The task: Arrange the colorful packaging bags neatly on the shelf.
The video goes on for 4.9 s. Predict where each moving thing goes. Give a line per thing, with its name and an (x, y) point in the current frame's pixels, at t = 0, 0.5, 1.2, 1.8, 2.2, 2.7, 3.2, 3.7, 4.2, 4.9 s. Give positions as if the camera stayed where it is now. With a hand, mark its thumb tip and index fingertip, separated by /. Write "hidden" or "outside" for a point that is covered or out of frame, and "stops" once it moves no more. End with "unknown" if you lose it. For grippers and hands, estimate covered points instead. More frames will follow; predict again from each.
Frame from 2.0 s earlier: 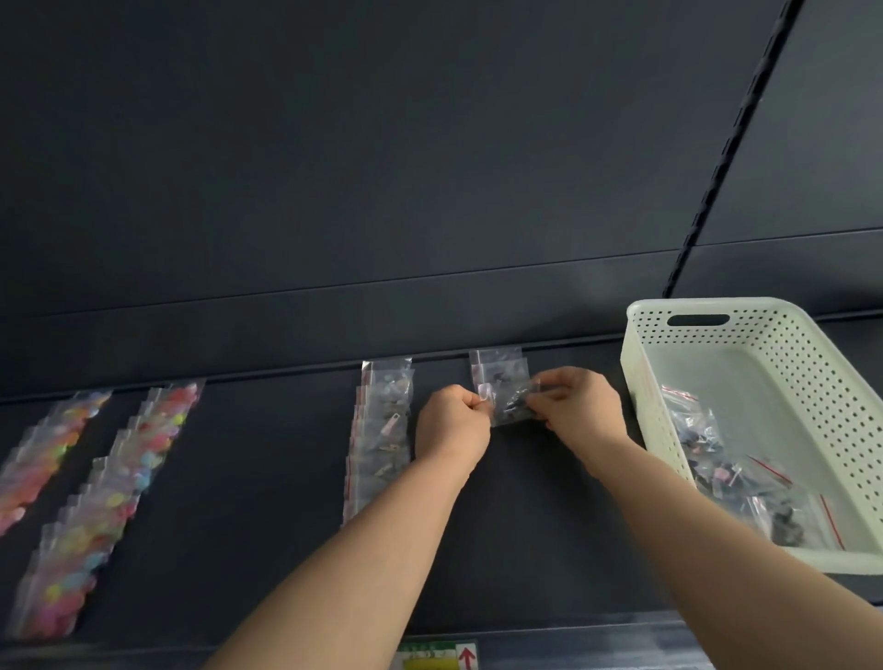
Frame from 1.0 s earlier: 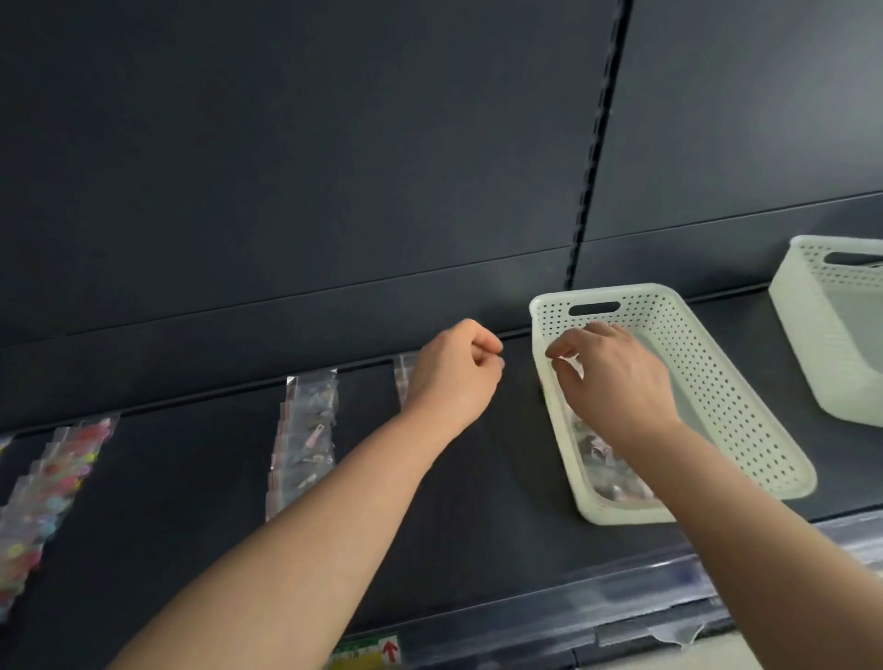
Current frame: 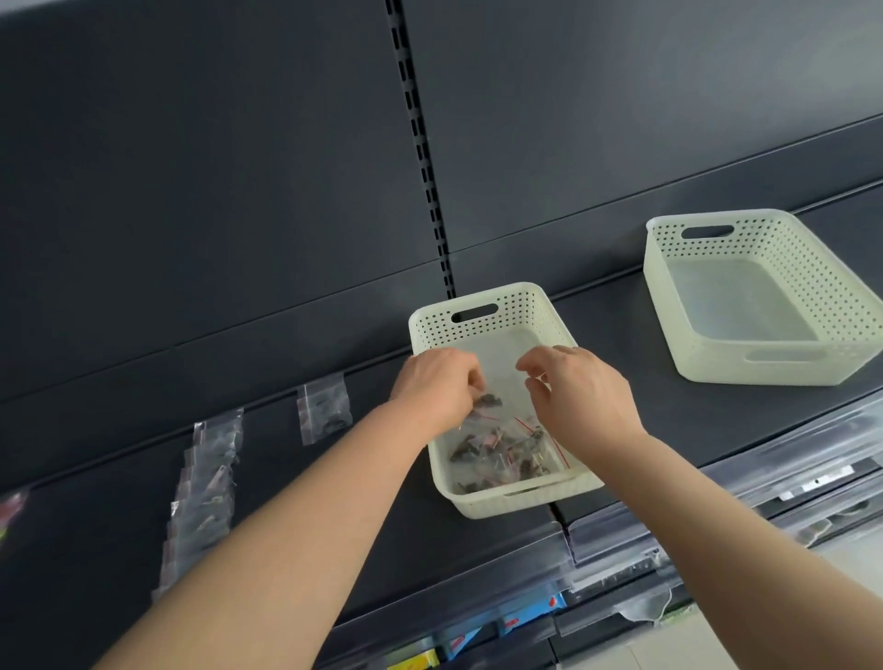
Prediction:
small clear zip bag of metal clips: (483, 401) (395, 367) (321, 430) (320, 430) (320, 430) (320, 430) hidden hidden hidden hidden
small clear zip bag of metal clips: hidden hidden (463, 401) (463, 401) (463, 401) (482, 403) (371, 359) (315, 428) (320, 452) (325, 455)
left hand: (474, 386)/(484, 386) (378, 359)/(383, 362) (315, 437)/(290, 434) (294, 406)/(294, 411) (397, 366)/(407, 357) (466, 383)/(476, 385) (352, 357)/(366, 357) (298, 424)/(309, 430) (314, 454)/(296, 450) (317, 404)/(297, 404)
right hand: (532, 369)/(517, 358) (421, 344)/(414, 357) (341, 421)/(356, 400) (353, 383)/(345, 376) (479, 357)/(464, 353) (538, 375)/(516, 370) (397, 351)/(385, 366) (323, 439)/(334, 432) (338, 440)/(345, 430) (351, 400)/(343, 394)

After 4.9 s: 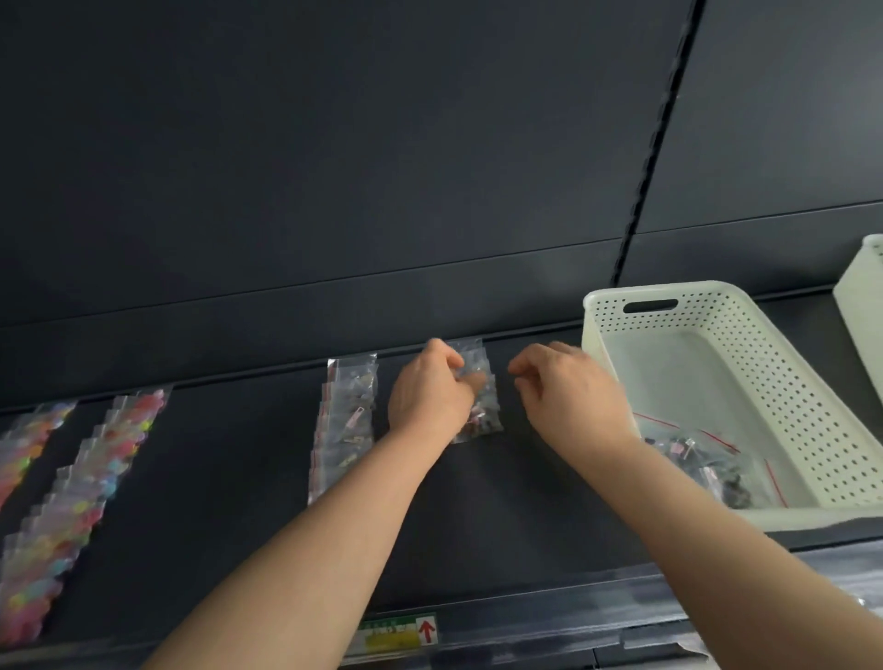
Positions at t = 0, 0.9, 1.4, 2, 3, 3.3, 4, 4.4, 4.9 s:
small clear zip bag of metal clips: hidden hidden (623, 357) (519, 374) (473, 434) (475, 431) stops
left hand: (480, 367)/(457, 362) (647, 405)/(651, 404) (585, 345)/(592, 351) (480, 369)/(490, 374) (450, 437)/(442, 444) (458, 432)/(452, 431) (623, 369)/(626, 364) (706, 368)/(715, 363) (718, 374)/(715, 391)
right hand: (524, 370)/(512, 361) (769, 384)/(731, 372) (659, 337)/(631, 345) (554, 352)/(538, 367) (487, 430)/(507, 395) (489, 425)/(501, 412) (727, 404)/(688, 369) (790, 389)/(755, 355) (821, 385)/(773, 349)

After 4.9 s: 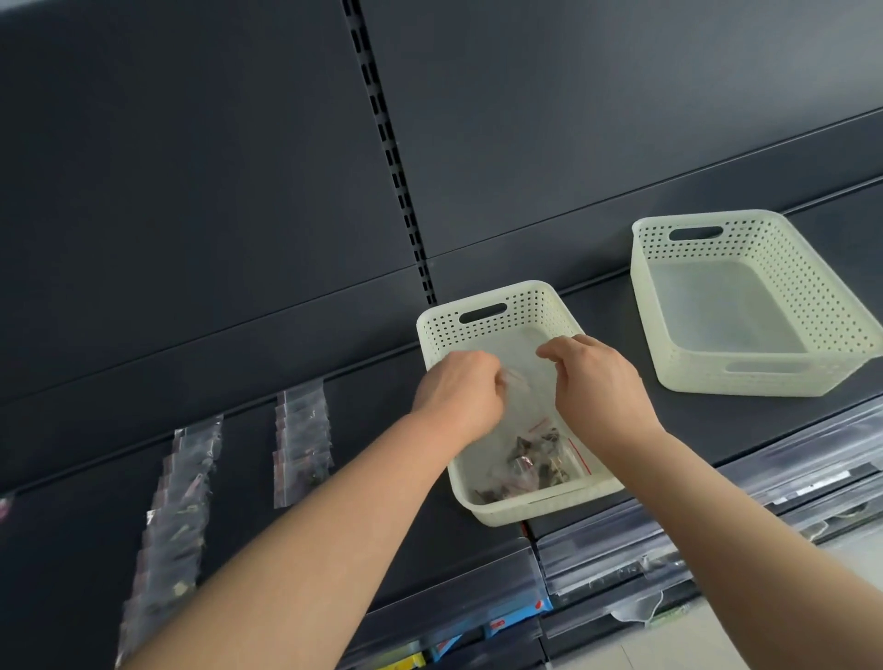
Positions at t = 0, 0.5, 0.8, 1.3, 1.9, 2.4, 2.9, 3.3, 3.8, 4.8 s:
small clear zip bag of pink clips: (510, 385) (325, 385) (272, 450) (285, 513) (284, 506) (289, 502) (294, 498) (294, 498) hidden hidden
small clear zip bag of metal clips: hidden hidden hidden hidden hidden hidden (523, 457) (506, 418) (353, 402) (295, 514)
left hand: (492, 378)/(496, 393) (339, 388)/(349, 383) (280, 431)/(287, 436) (286, 511)/(279, 527) (288, 489)/(261, 493) (355, 418)/(359, 411) (513, 465)/(528, 439) (496, 397)/(509, 403) (336, 394)/(345, 393) (289, 525)/(273, 509)
right hand: (575, 369)/(541, 344) (356, 396)/(353, 382) (300, 444)/(315, 422) (314, 507)/(326, 466) (315, 477)/(324, 441) (435, 405)/(413, 395) (575, 385)/(546, 375) (573, 387)/(543, 374) (363, 398)/(359, 409) (301, 527)/(313, 492)

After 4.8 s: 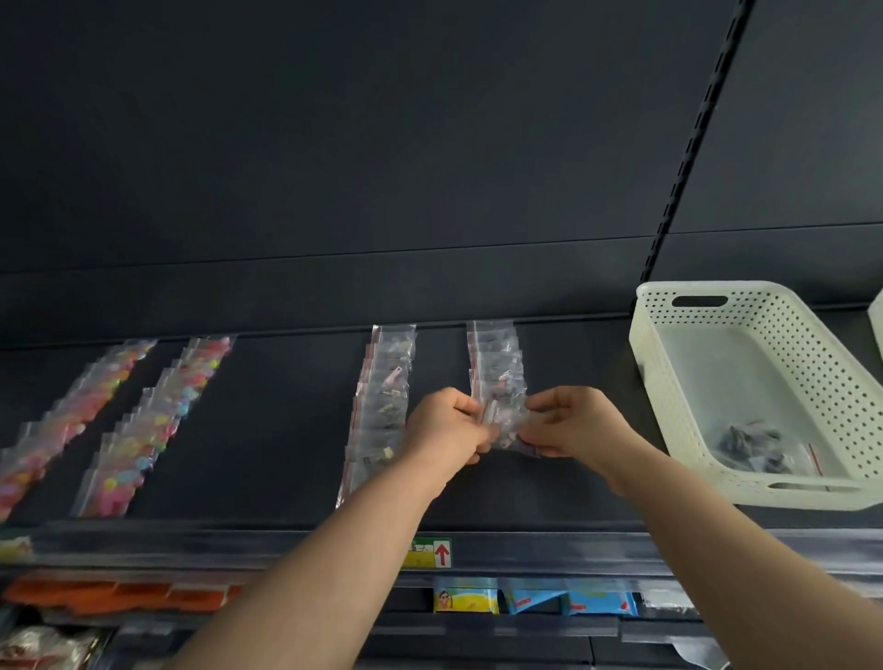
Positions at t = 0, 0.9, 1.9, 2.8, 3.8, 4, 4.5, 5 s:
small clear zip bag of metal clips: hidden hidden (792, 443) (539, 377) (510, 445) (525, 445) stops
left hand: (498, 433)/(482, 415) (519, 390)/(512, 391) (776, 413)/(796, 415) (511, 363)/(520, 366) (494, 419)/(467, 417) (516, 406)/(511, 402) (740, 403)/(741, 398) (737, 432)/(712, 426)
right hand: (519, 437)/(525, 412) (592, 375)/(576, 365) (878, 412)/(829, 370) (569, 363)/(554, 355) (528, 428)/(547, 404) (595, 387)/(577, 379) (824, 388)/(773, 366) (839, 398)/(793, 360)

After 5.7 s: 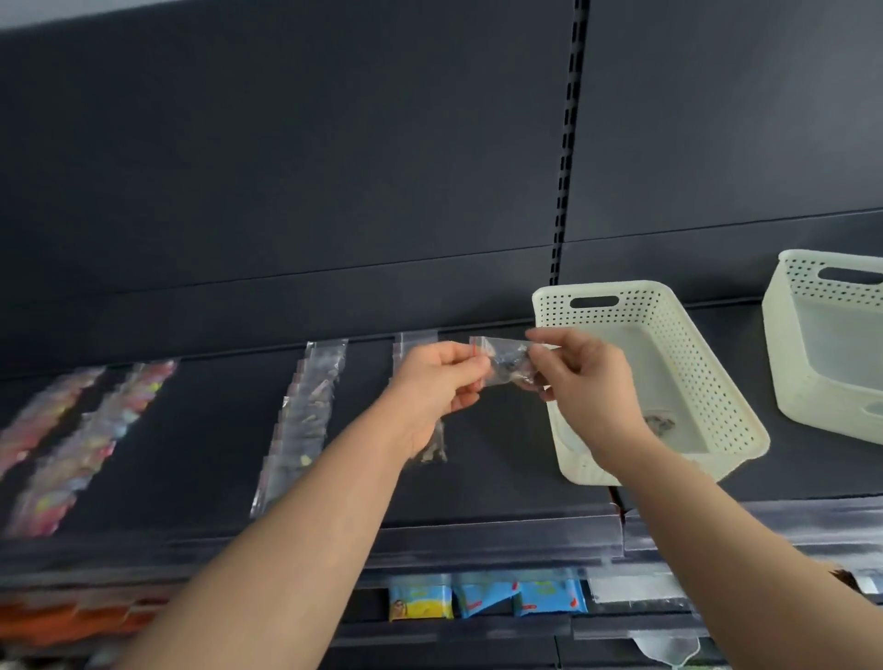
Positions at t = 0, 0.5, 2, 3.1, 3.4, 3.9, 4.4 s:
small clear zip bag of metal clips: (506, 362) (421, 450) (418, 457) (418, 457) (418, 457) hidden hidden
small clear zip bag of metal clips: (660, 423) (660, 423) (660, 423) (497, 393) (454, 399) (416, 467) (417, 470)
left hand: (486, 363)/(490, 362) (409, 447)/(408, 448) (620, 388)/(633, 389) (482, 391)/(480, 378) (429, 397)/(435, 400) (406, 469)/(396, 479) (403, 469)/(382, 467)
right hand: (535, 348)/(526, 339) (447, 446)/(454, 414) (726, 408)/(684, 376) (509, 387)/(508, 362) (471, 385)/(478, 365) (429, 471)/(436, 442) (425, 467)/(452, 427)

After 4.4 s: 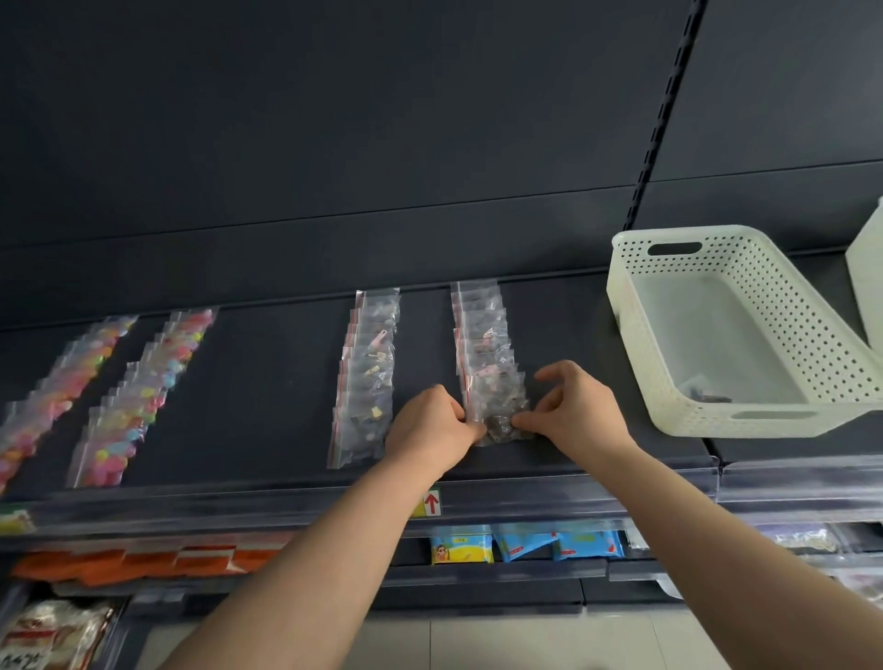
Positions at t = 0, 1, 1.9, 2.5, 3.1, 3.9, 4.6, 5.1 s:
small clear zip bag of metal clips: (499, 421) hidden hidden (516, 429) hidden hidden hidden hidden
small clear zip bag of metal clips: (705, 391) (711, 395) (722, 302) (547, 391) (510, 434) (511, 451) hidden hidden
left hand: (485, 420)/(461, 418) (725, 386)/(720, 362) (725, 278)/(733, 281) (531, 397)/(531, 390) (491, 428)/(476, 419) (545, 360)/(533, 352) (678, 340)/(632, 324) (634, 311)/(626, 297)
right hand: (511, 418)/(535, 378) (820, 349)/(781, 326) (812, 298)/(789, 287) (562, 380)/(566, 392) (531, 424)/(538, 405) (625, 352)/(604, 350) (800, 337)/(758, 331) (798, 351)/(770, 347)

